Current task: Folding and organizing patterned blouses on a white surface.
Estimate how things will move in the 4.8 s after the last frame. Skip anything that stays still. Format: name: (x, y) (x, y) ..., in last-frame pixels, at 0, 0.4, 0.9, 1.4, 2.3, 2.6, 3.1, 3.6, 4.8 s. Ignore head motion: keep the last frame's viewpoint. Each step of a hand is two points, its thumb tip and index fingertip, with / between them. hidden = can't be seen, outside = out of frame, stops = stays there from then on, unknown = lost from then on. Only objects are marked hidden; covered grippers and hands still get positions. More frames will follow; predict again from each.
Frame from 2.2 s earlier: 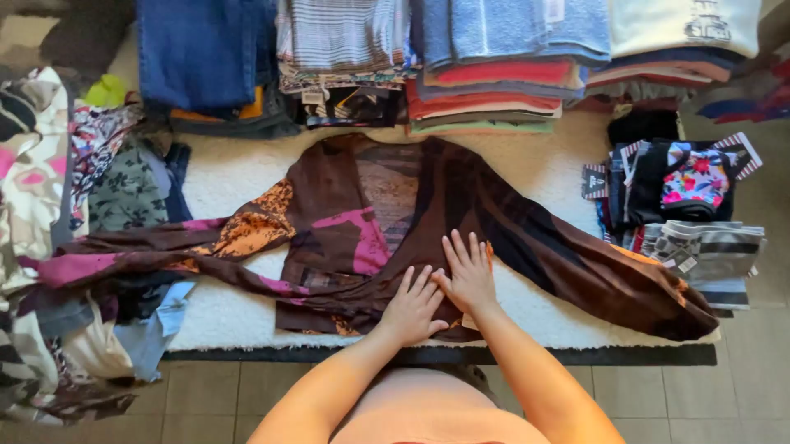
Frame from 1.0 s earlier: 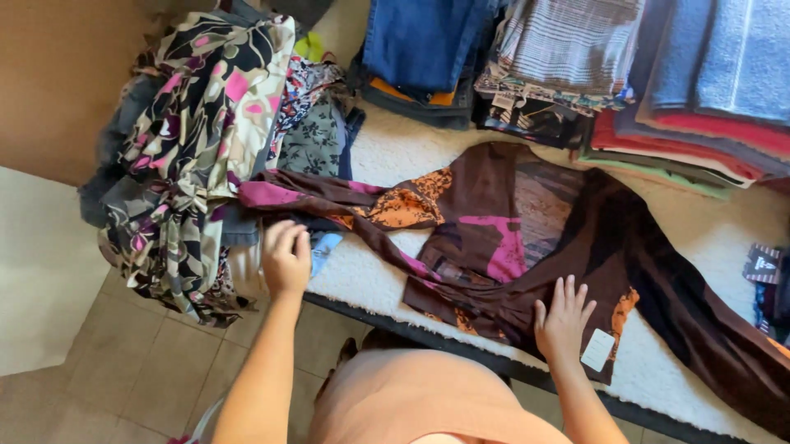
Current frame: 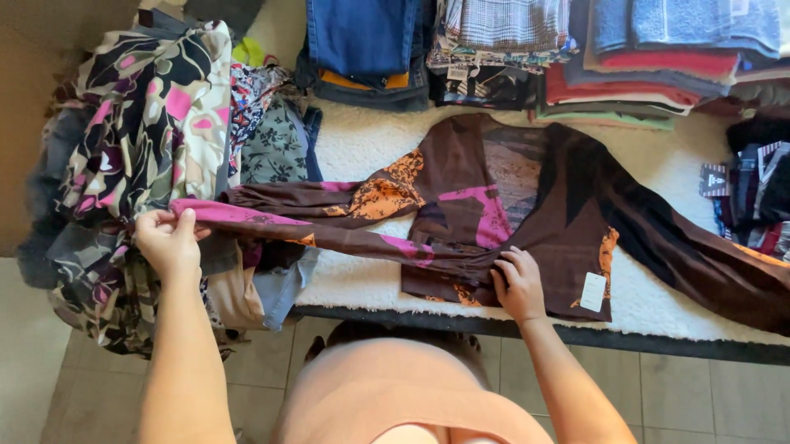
left hand: (186, 214)/(170, 217) (183, 229)/(190, 212) (170, 218)/(168, 205) (169, 221)/(171, 206) (469, 232)/(478, 203) (671, 308)/(698, 262) (505, 258)/(509, 246) (503, 280)/(514, 269) (490, 254)/(493, 252)
right hand: (495, 270)/(497, 262) (487, 272)/(487, 255) (478, 276)/(484, 249) (476, 277)/(483, 245) (522, 265)/(514, 231) (618, 279)/(654, 230) outside outside (499, 275)/(493, 269)

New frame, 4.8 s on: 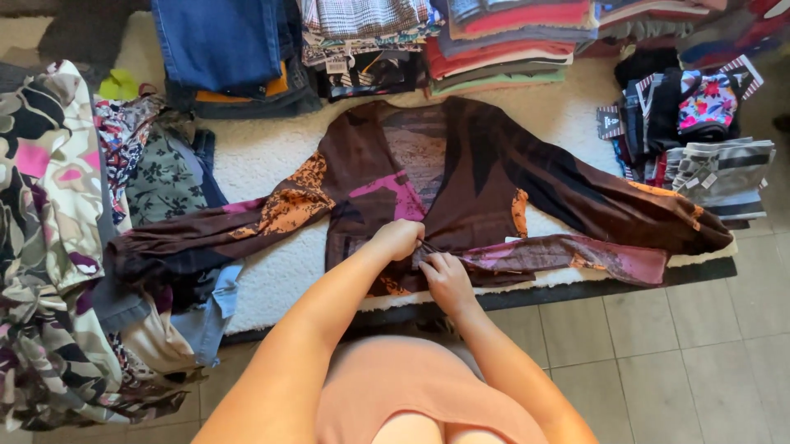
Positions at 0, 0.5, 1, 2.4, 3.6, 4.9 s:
left hand: (419, 243)/(423, 241) (422, 239)/(419, 233) (430, 257)/(431, 257) (433, 276)/(445, 265) (457, 264)/(459, 256) (497, 276)/(495, 240)
right hand: (424, 266)/(418, 260) (427, 271)/(424, 268) (431, 278)/(431, 272) (557, 244)/(572, 245) (731, 232)/(727, 218) (734, 221)/(733, 214)

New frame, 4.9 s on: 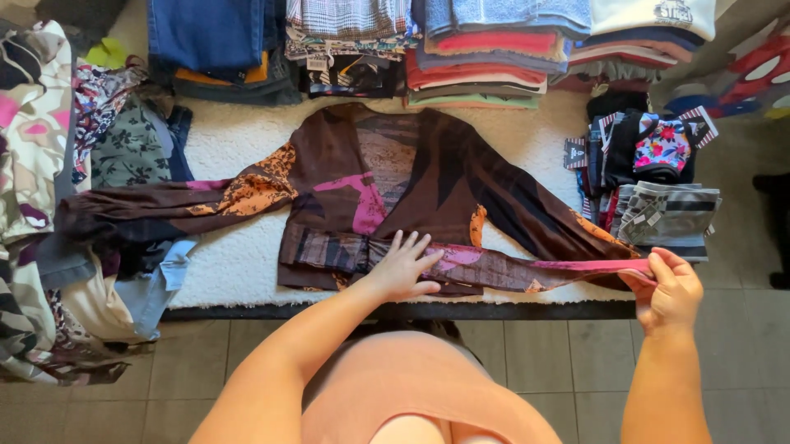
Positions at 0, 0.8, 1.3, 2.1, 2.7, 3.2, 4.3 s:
brown patterned wrap blouse: (389, 207) (365, 202) (370, 201) stops
left hand: (436, 287)/(440, 252) (456, 233)/(458, 229) (334, 225)/(335, 214) (286, 254)/(279, 245) (271, 256)/(284, 239) (268, 262)/(280, 242) (271, 223)/(270, 222)
right hand: (658, 258)/(659, 251) (447, 262)/(459, 239) (472, 276)/(464, 272) (414, 266)/(401, 262) (419, 274)/(393, 256) (419, 273)/(397, 261) (401, 266)/(384, 259)

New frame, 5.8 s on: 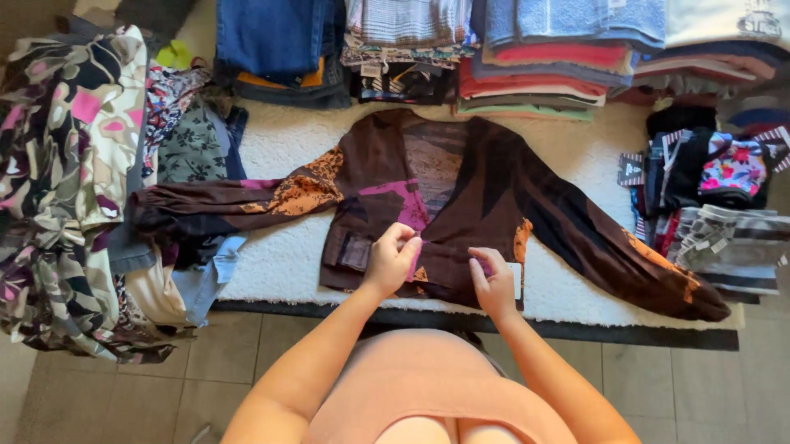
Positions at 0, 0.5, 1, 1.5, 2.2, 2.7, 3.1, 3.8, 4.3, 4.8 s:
brown patterned wrap blouse: (428, 212) (435, 207) (441, 215) (433, 215) (431, 217) (431, 210) (436, 209) (432, 203) (435, 195) (441, 184)
left hand: (419, 241)/(417, 237) (483, 281)/(491, 267) (458, 302)/(451, 269) (458, 312)/(452, 261) (435, 310)/(449, 265) (362, 287)/(377, 261) (365, 274)/(379, 260) (374, 266)/(391, 257) (376, 234)/(390, 238) (392, 171)/(398, 180)
right hand: (471, 261)/(466, 251) (496, 264)/(493, 262) (525, 270)/(539, 251) (465, 318)/(463, 272) (471, 314)/(464, 275) (477, 305)/(468, 278) (473, 294)/(463, 275) (475, 278)/(457, 261) (487, 247)/(469, 247) (489, 192)/(486, 193)

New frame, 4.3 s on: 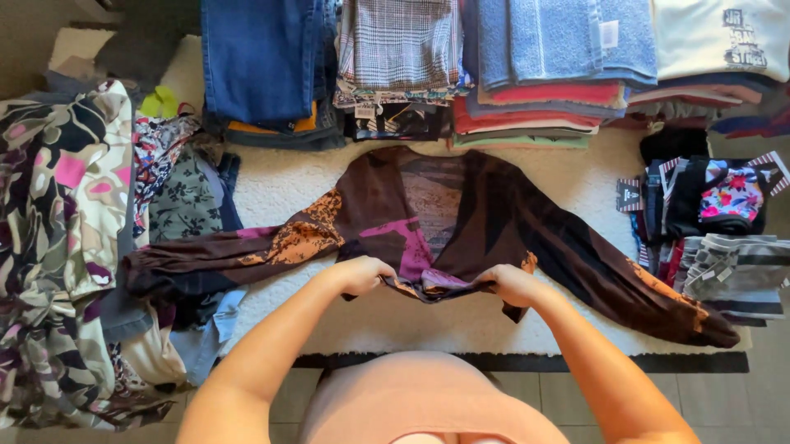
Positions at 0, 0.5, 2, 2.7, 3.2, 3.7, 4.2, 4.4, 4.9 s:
brown patterned wrap blouse: (434, 237) (439, 220) (434, 201) (432, 205) (427, 206) (436, 203) (438, 203) (421, 198) (412, 195)
left hand: (376, 281)/(391, 283) (388, 210)/(394, 218) (430, 228)/(424, 185) (406, 221)/(390, 185) (158, 273)/(150, 267) (154, 275)/(134, 270) (157, 263)/(145, 262) (100, 232)/(103, 228) (92, 250)/(92, 252)
right hand: (490, 288)/(471, 286) (488, 225)/(484, 225) (440, 223)/(445, 185) (466, 225)/(489, 192) (433, 260)/(442, 221) (385, 245)/(392, 212) (358, 218)/(362, 183) (345, 225)/(348, 182) (335, 232)/(343, 184)

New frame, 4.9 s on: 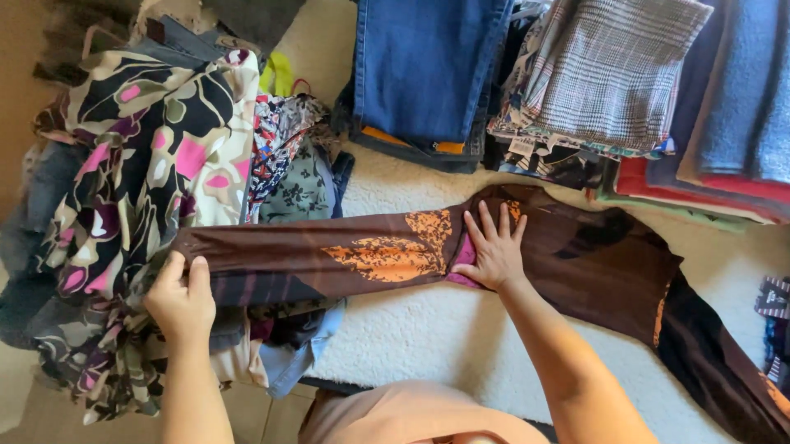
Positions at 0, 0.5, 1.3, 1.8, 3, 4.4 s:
brown patterned wrap blouse: (562, 259) (569, 272) (568, 260) (557, 244) (531, 255) (533, 256)
left hand: (197, 262)/(196, 264) (213, 279)/(201, 262) (505, 407)/(530, 391) outside (521, 323)/(516, 317) (576, 281)/(588, 256)
right hand: (448, 269)/(467, 213) (451, 276)/(462, 217) (503, 338)/(493, 314) (615, 338)/(592, 316) (665, 308)/(673, 294) (587, 300)/(594, 274)

